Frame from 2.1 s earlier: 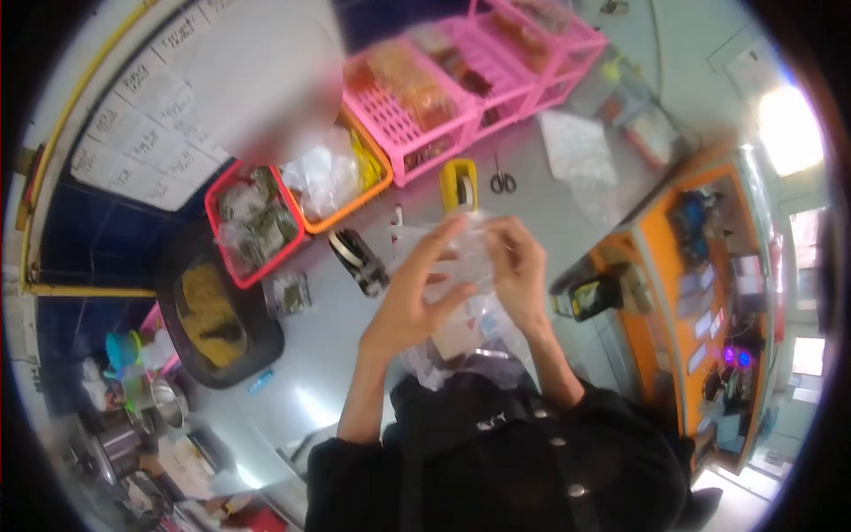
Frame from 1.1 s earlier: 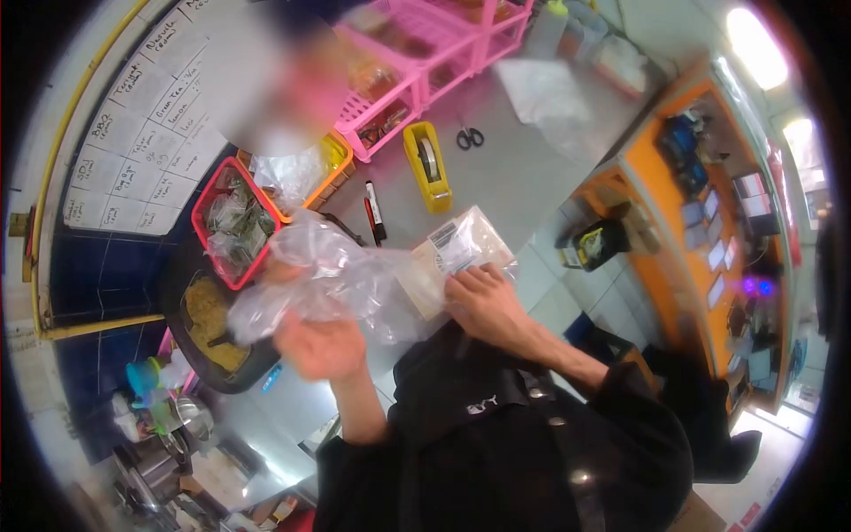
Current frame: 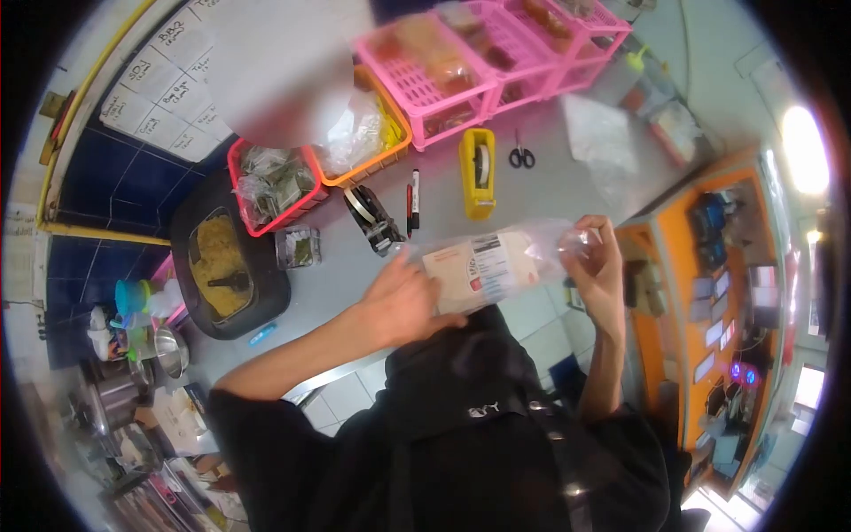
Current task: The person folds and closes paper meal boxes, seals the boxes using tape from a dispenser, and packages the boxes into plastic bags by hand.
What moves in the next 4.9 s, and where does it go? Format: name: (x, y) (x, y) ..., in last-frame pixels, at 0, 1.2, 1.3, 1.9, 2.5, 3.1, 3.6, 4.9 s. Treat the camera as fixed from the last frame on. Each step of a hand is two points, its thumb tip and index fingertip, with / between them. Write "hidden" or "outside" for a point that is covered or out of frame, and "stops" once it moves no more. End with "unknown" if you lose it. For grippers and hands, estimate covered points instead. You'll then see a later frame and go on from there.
closed paper meal box with label: (476, 271) (460, 283) (460, 283) (456, 284) (462, 284) (478, 276) (489, 279) (495, 276)
clear plastic bag: (505, 263) (460, 283) (461, 283) (465, 286) (464, 287) (486, 273) (492, 279) (501, 277)
left hand: (456, 312)/(437, 287) (453, 278)/(456, 270) (454, 275)/(453, 267) (460, 288)/(460, 278) (464, 297)/(461, 294) (403, 261)/(402, 246) (466, 289)/(472, 281) (476, 282)/(471, 276)
right hand: (571, 248)/(582, 226) (457, 279)/(451, 274) (459, 270)/(456, 274) (484, 286)/(486, 261) (475, 300)/(478, 292) (496, 288)/(500, 288) (499, 293)/(501, 289) (527, 277)/(537, 282)

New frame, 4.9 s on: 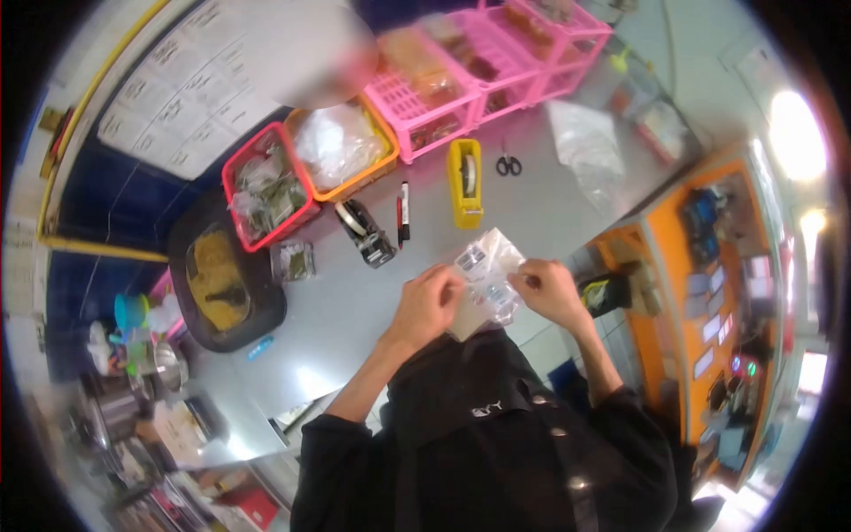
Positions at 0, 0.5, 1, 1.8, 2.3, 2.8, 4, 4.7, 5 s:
closed paper meal box with label: (483, 282) (470, 276) (451, 284) (449, 284) (453, 274) stops
clear plastic bag: (488, 283) (468, 275) (451, 284) (448, 284) (452, 273) stops
left hand: (463, 288)/(459, 283) (484, 286)/(483, 279) (285, 253)/(284, 250) (277, 249)/(276, 248) (446, 279)/(442, 276) (440, 290)/(441, 282) (442, 284)/(442, 284) (443, 303)/(439, 296) (442, 304)/(443, 296)
right hand: (514, 282)/(525, 286) (487, 307)/(489, 276) (463, 282)/(461, 294) (455, 288)/(452, 285) (457, 283)/(460, 279) (460, 289)/(463, 283) (457, 288)/(456, 277) (451, 292)/(448, 284) (450, 291)/(449, 283)

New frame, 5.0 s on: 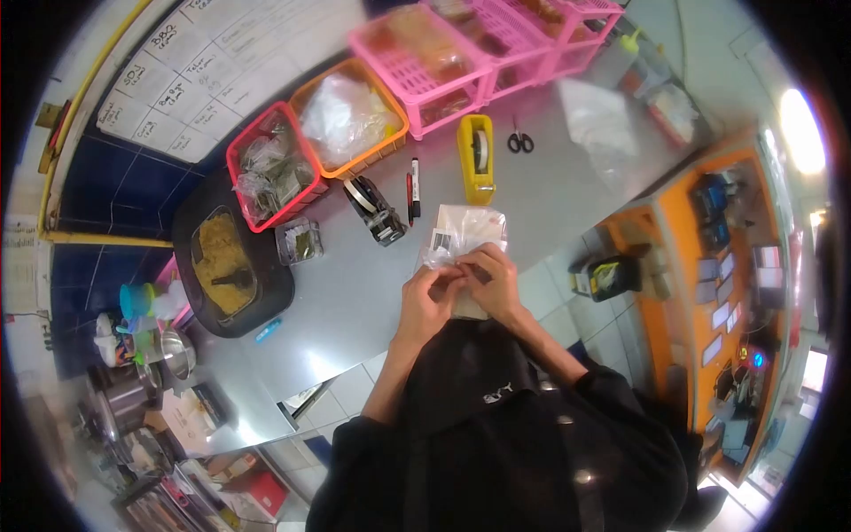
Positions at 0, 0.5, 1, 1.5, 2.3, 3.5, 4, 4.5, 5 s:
closed paper meal box with label: (467, 254) (465, 255) (469, 256) (477, 251) (622, 222) hidden hidden hidden hidden
clear plastic bag: (465, 250) (464, 251) (467, 251) (477, 248) (626, 218) hidden hidden hidden hidden
open paper meal box with rice and chicken: (193, 416) (193, 416) (193, 416) (193, 416) (193, 416) (193, 416) (198, 416) (300, 355) (431, 259)
left hand: (457, 281)/(457, 273) (457, 278)/(453, 278) (457, 271)/(454, 273) (459, 271)/(452, 267) (653, 219)/(656, 215) (263, 400)/(262, 396) (222, 415)/(222, 417) (330, 394)/(325, 393) (413, 282)/(406, 275)
right hand: (464, 267)/(463, 259) (466, 263)/(463, 258) (465, 264)/(462, 259) (481, 278)/(479, 273) (634, 224)/(633, 207) (418, 292)/(413, 283) (390, 320)/(389, 311) (385, 332)/(384, 317) (472, 259)/(477, 248)

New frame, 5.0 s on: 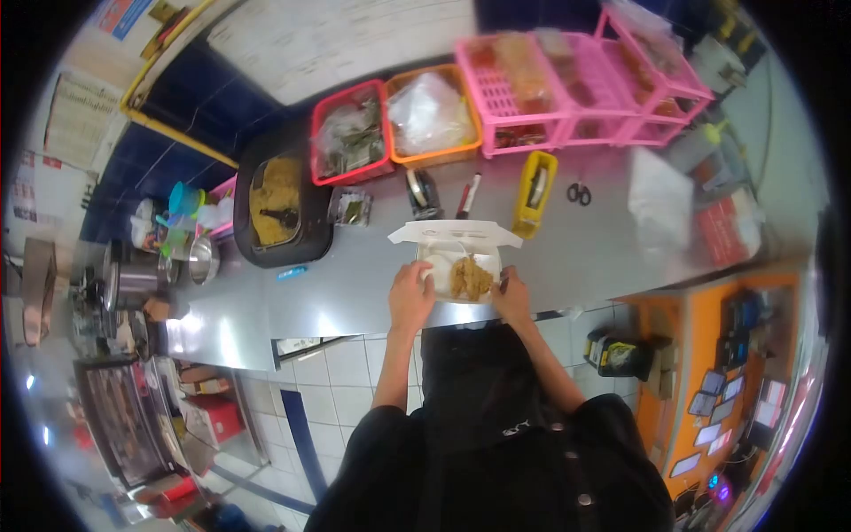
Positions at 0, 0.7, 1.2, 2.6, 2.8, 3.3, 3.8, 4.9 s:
open paper meal box with rice and chicken: (457, 266) (477, 249) (473, 256) stops
white paper order slip: hidden (454, 249) (505, 321) (497, 306) (495, 308) (485, 302) (484, 299) (485, 307)
left hand: (432, 278)/(429, 269) (459, 247)/(457, 237) (500, 327)/(503, 317) (486, 310)/(475, 296) (465, 291)/(459, 285) (462, 289)/(456, 291) (464, 292)/(461, 290) (426, 343)/(422, 343)
right hand: (494, 281)/(503, 273) (495, 286)/(502, 278) (510, 300)/(501, 298) (516, 297)/(530, 282) (515, 297)/(529, 283) (503, 283)/(514, 263) (501, 308)/(508, 297) (488, 311)/(487, 295)

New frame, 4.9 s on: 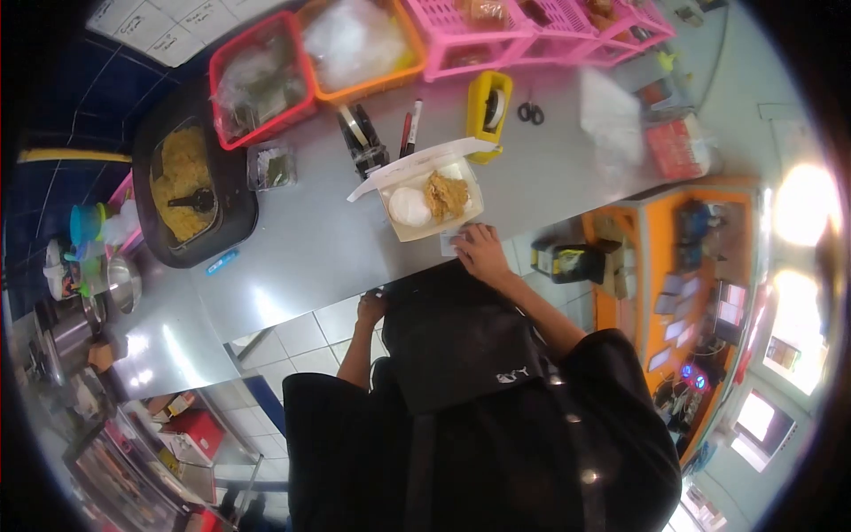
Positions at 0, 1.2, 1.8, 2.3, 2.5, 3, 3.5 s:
small sauce sachet: hidden hidden hidden hidden hidden (677, 83) (683, 105)
left hand: (385, 293)/(380, 294) (430, 273)/(421, 267) (427, 257)/(424, 253) (425, 268)/(421, 267) (435, 267)/(433, 269) (540, 214)/(531, 211) (540, 114)/(533, 98)
right hand: (458, 250)/(455, 234) outside outside (691, 38)/(694, 38) (679, 87)/(682, 87) (681, 87)/(684, 90) (686, 111)/(683, 111)

